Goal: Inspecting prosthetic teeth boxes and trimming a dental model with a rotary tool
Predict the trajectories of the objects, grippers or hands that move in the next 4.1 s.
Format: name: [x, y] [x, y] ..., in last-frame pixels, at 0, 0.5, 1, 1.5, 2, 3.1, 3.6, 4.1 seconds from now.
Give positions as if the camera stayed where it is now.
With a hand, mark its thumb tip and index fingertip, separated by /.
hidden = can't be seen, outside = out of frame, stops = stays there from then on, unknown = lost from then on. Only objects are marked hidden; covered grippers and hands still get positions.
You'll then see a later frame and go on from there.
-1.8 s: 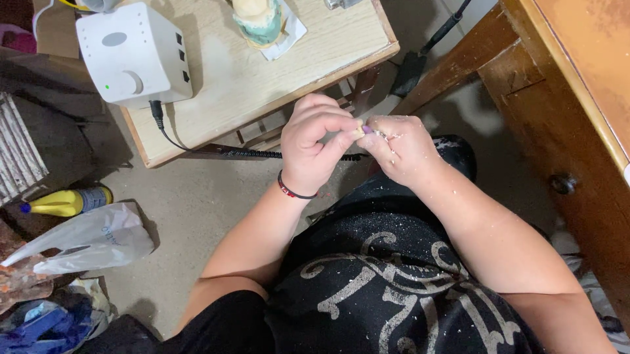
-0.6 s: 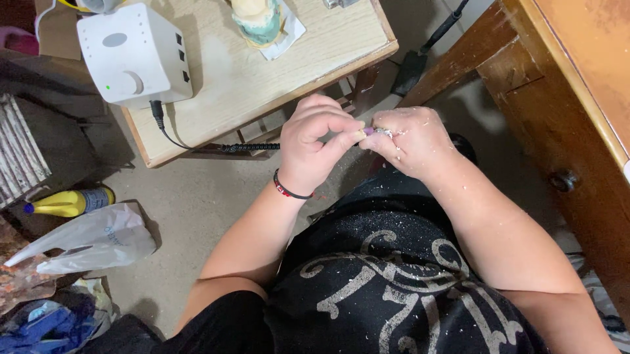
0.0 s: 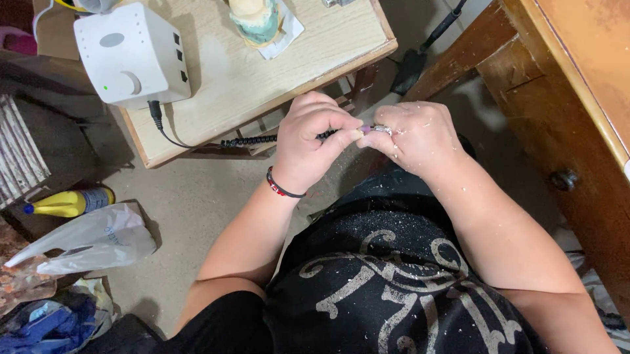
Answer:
right hand: [361, 136]/[384, 131] [362, 134]/[384, 132] [361, 133]/[380, 140] [361, 130]/[377, 142] [363, 129]/[374, 141] [362, 137]/[383, 137] [363, 130]/[387, 127] [365, 132]/[389, 129]

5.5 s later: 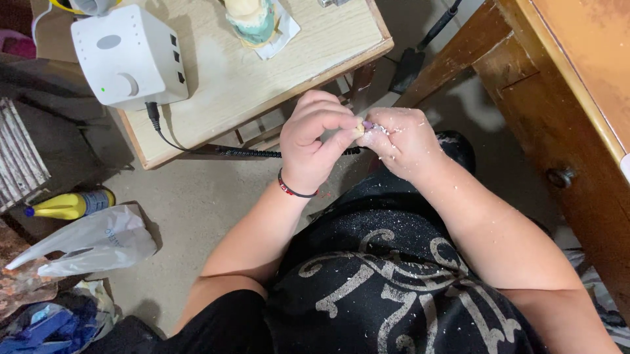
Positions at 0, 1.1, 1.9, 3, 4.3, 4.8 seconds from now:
rotary handpiece with pink bur: [380, 130] [397, 125] [400, 138] [403, 135] [401, 113] [395, 116]
left hand: [360, 125]/[357, 125] [356, 120]/[355, 118] [360, 127]/[365, 116] [362, 133]/[362, 128] [182, 109]/[199, 100] [169, 103]/[181, 104]
right hand: [356, 130]/[370, 138] [369, 117]/[368, 126] [369, 120]/[371, 134] [371, 130]/[371, 136] [378, 140]/[405, 109] [365, 131]/[384, 109]

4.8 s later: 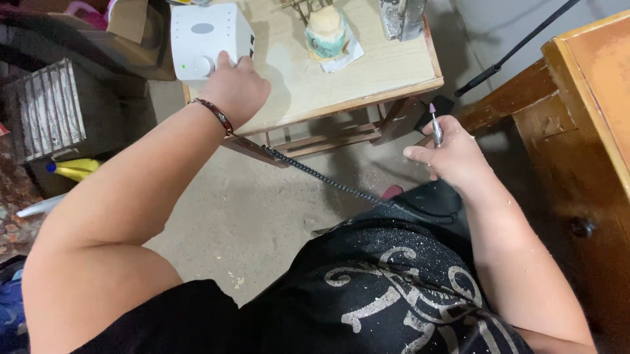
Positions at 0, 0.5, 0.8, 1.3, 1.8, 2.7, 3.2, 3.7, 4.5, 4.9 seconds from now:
rotary handpiece with pink bur: [438, 143] [454, 158] [440, 138] [266, 64] [276, 70] stops
left hand: [237, 92]/[245, 95] [318, 116]/[319, 118] [430, 188]/[430, 180] [288, 98]/[287, 94] [384, 140]/[379, 125] [611, 163]/[610, 160] outside outside outside outside
right hand: [406, 152]/[426, 136] [426, 129]/[444, 115] [429, 100]/[449, 78] [430, 151]/[426, 99] [414, 143]/[416, 124] outside outside outside outside outside

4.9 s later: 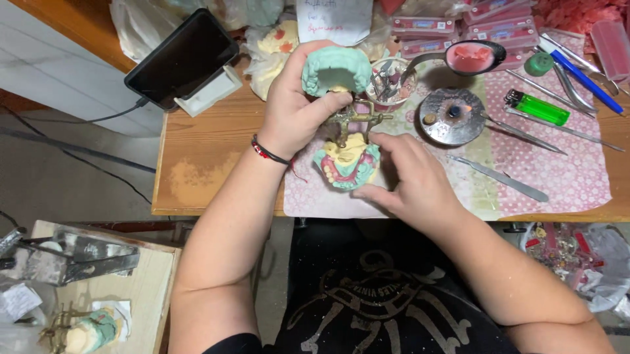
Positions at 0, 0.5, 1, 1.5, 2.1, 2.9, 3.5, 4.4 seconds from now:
brass articulator with green dental casts and pink wax: [345, 123] [373, 163] [380, 159] [375, 163] [348, 138] [346, 125] [365, 116] [358, 124]
left hand: [349, 94]/[334, 51] [357, 140]/[396, 124] [363, 140]/[397, 124] [352, 158]/[403, 124] [327, 74]/[371, 87] [360, 120]/[359, 66] [353, 107]/[359, 65] [358, 102]/[367, 59]
right hand: [355, 197]/[372, 137] [372, 202]/[399, 160] [368, 195]/[407, 164] [381, 198]/[403, 162] [352, 194]/[365, 147] [449, 150]/[473, 161] [337, 149]/[353, 160] [446, 109]/[439, 107]

